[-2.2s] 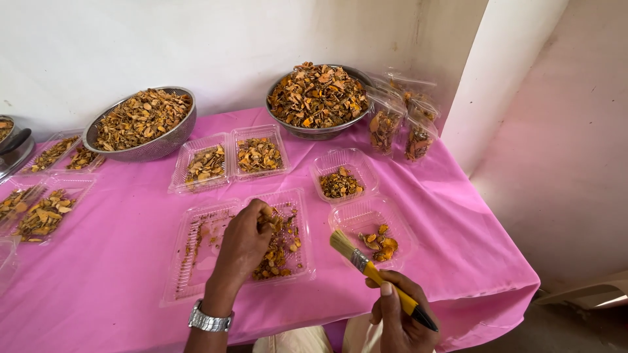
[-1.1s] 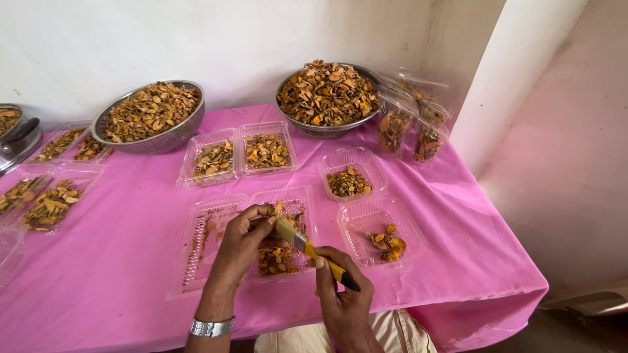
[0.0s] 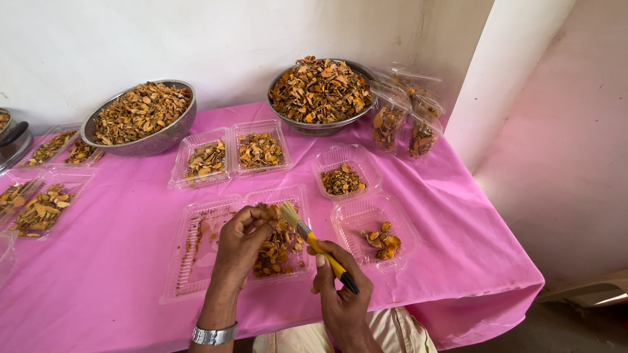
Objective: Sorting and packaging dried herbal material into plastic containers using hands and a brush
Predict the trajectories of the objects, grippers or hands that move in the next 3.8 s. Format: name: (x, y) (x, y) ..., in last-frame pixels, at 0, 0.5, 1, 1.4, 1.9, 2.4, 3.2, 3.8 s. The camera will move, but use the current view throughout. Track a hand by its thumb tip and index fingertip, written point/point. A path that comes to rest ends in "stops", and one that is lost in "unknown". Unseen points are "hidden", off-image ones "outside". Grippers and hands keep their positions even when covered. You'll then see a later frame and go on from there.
yellow-handled paintbrush: (318, 246) (322, 255) (332, 257) (348, 247) (373, 255) (433, 266) (333, 263) (329, 262)
dried orange herb slice: (275, 212) (275, 216) (281, 221) (284, 226) (303, 223) hidden hidden hidden
left hand: (274, 225)/(273, 220) (274, 225)/(277, 221) (280, 234)/(285, 220) (285, 237)/(289, 228) (304, 232)/(304, 228) (338, 220)/(338, 218) (282, 227)/(284, 222) (276, 234)/(279, 217)
right hand: (323, 260)/(317, 244) (329, 262)/(322, 251) (343, 265)/(332, 256) (363, 256)/(351, 246) (389, 260)/(375, 256) (450, 278)/(436, 268) (337, 279)/(334, 261) (336, 272)/(329, 258)

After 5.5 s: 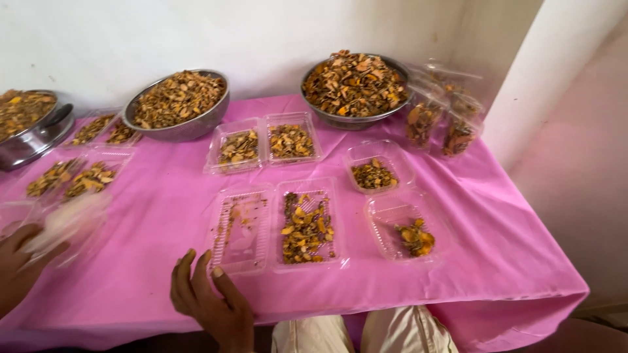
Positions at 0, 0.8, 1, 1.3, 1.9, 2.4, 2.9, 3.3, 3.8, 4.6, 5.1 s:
yellow-handled paintbrush: hidden hidden (354, 308) (491, 286) (524, 312) (505, 300) (494, 309) (487, 309) (470, 308) (353, 266) (361, 251)
left hand: (213, 271)/(207, 255) (207, 268)/(200, 253) (210, 266)/(204, 252) (213, 267)/(208, 252) (211, 268)/(206, 250) (211, 269)/(206, 251) (215, 268)/(210, 250) (272, 232)/(273, 220) (271, 228)/(280, 212) (308, 231)/(312, 227) (298, 228)/(301, 219)

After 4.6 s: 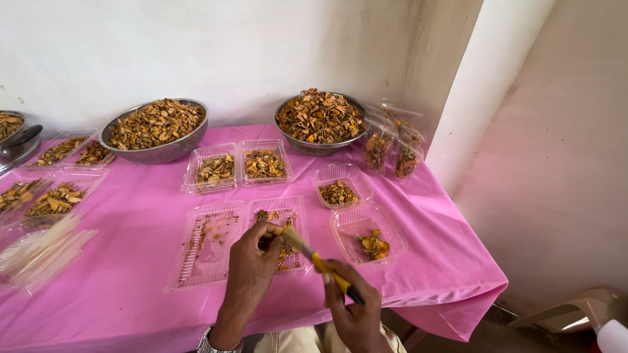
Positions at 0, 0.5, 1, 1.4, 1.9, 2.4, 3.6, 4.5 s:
yellow-handled paintbrush: (322, 265) (329, 252) (361, 251) (412, 265) (418, 264) (415, 267) (317, 253) (393, 255)
dried orange herb slice: (281, 232) (280, 231) (296, 228) (329, 230) hidden hidden hidden hidden
dried orange herb slice: hidden hidden hidden hidden hidden hidden (274, 224) (342, 217)
left hand: (282, 240)/(286, 236) (274, 238)/(276, 230) (294, 233)/(295, 230) (325, 235)/(325, 233) (353, 238)/(359, 245) (280, 229)/(281, 214) (273, 231)/(275, 229) (341, 224)/(349, 221)
right hand: (329, 277)/(325, 260) (332, 266)/(328, 251) (365, 265)/(364, 251) (421, 275)/(414, 264) (428, 276)/(421, 267) (426, 279)/(418, 267) (321, 264)/(318, 249) (401, 265)/(395, 254)

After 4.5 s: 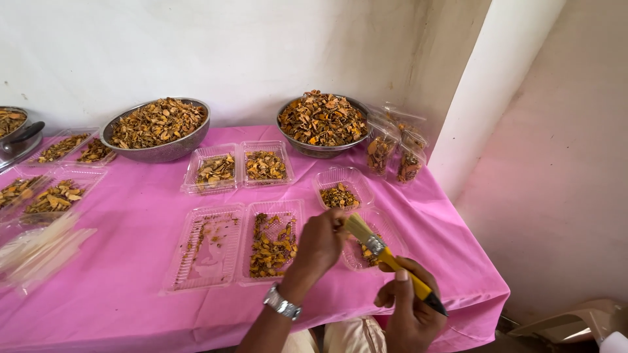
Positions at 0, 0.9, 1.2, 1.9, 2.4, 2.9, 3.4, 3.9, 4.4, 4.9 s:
yellow-handled paintbrush: (394, 263) (348, 258) (319, 260) (329, 253) (405, 260) (385, 266) (320, 253) (337, 264) (422, 267) (382, 272)
dried orange herb slice: hidden (279, 221) (279, 223) (287, 226) (337, 219) hidden hidden hidden hidden hidden
dried orange herb slice: hidden hidden hidden hidden hidden hidden (278, 227) (287, 224) (343, 225) hidden
left hand: (342, 228)/(350, 225) (280, 222)/(283, 223) (279, 223)/(282, 224) (283, 231)/(287, 229) (335, 225)/(339, 218) (280, 243)/(282, 245) (280, 230)/(281, 231) (289, 225)/(289, 223) (339, 224)/(343, 229) (245, 244)/(256, 235)
right hand: (402, 273)/(396, 262) (352, 270)/(348, 258) (323, 266)/(318, 257) (337, 262)/(331, 253) (417, 270)/(409, 261) (394, 275)/(386, 263) (324, 264)/(320, 253) (345, 268)/(338, 262) (433, 275)/(423, 268) (392, 279)/(384, 269)

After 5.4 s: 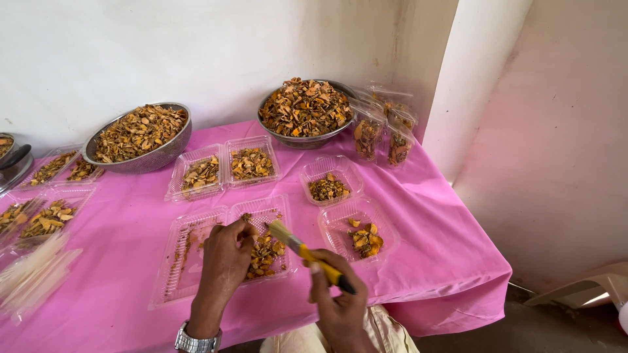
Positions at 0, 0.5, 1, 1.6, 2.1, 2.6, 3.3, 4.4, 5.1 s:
yellow-handled paintbrush: (311, 256) (285, 254) (364, 250) (380, 263) (369, 266) (363, 266) (333, 264) (398, 261) (378, 266)
dried orange herb slice: (249, 231) (242, 237) (304, 223) hidden hidden hidden hidden hidden hidden
dried orange herb slice: hidden hidden hidden hidden hidden hidden (266, 240) (347, 230) hidden
left hand: (253, 240)/(256, 235) (243, 239)/(246, 238) (300, 221)/(303, 220) (274, 254)/(278, 237) (267, 251)/(276, 240) (274, 264)/(277, 250) (272, 243)/(265, 248) (335, 232)/(340, 229) (260, 254)/(264, 255)
right hand: (313, 270)/(309, 255) (289, 263)/(286, 253) (370, 257)/(366, 249) (390, 270)/(383, 261) (378, 272)/(371, 264) (371, 272)/(365, 264) (337, 275)/(332, 265) (410, 270)/(404, 262) (390, 273)/(381, 264)

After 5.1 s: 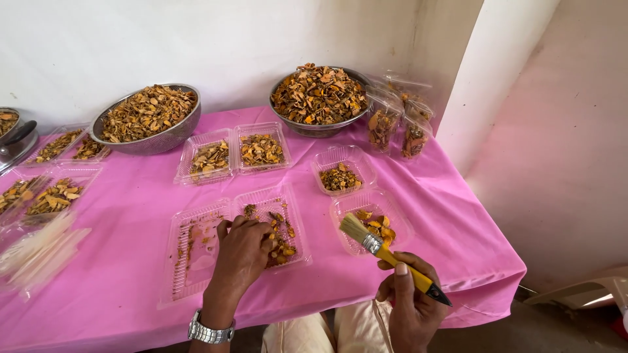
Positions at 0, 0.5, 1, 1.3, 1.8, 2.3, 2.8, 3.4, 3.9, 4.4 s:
yellow-handled paintbrush: (391, 259) (342, 257) (328, 257) (421, 251) (399, 255) (383, 262) (320, 262) (323, 255) (405, 246) (385, 256)
dried orange herb slice: hidden (279, 226) (278, 229) (355, 213) hidden hidden hidden hidden hidden hidden
dried orange herb slice: hidden hidden hidden hidden hidden (262, 235) (267, 228) (275, 236) hidden hidden
left hand: (267, 242)/(272, 242) (277, 231)/(283, 218) (281, 236)/(287, 221) (352, 217)/(355, 223) (258, 252)/(262, 233) (262, 237)/(263, 235) (262, 228)/(271, 226) (276, 241)/(281, 227) (337, 228)/(346, 214) (272, 260)/(280, 231)
right hand: (404, 266)/(395, 257) (346, 267)/(341, 256) (340, 262)/(333, 255) (431, 256)/(424, 249) (412, 259)/(405, 254) (391, 269)/(384, 260) (324, 267)/(318, 259) (332, 262)/(328, 254) (415, 253)/(410, 247) (394, 264)/(387, 256)

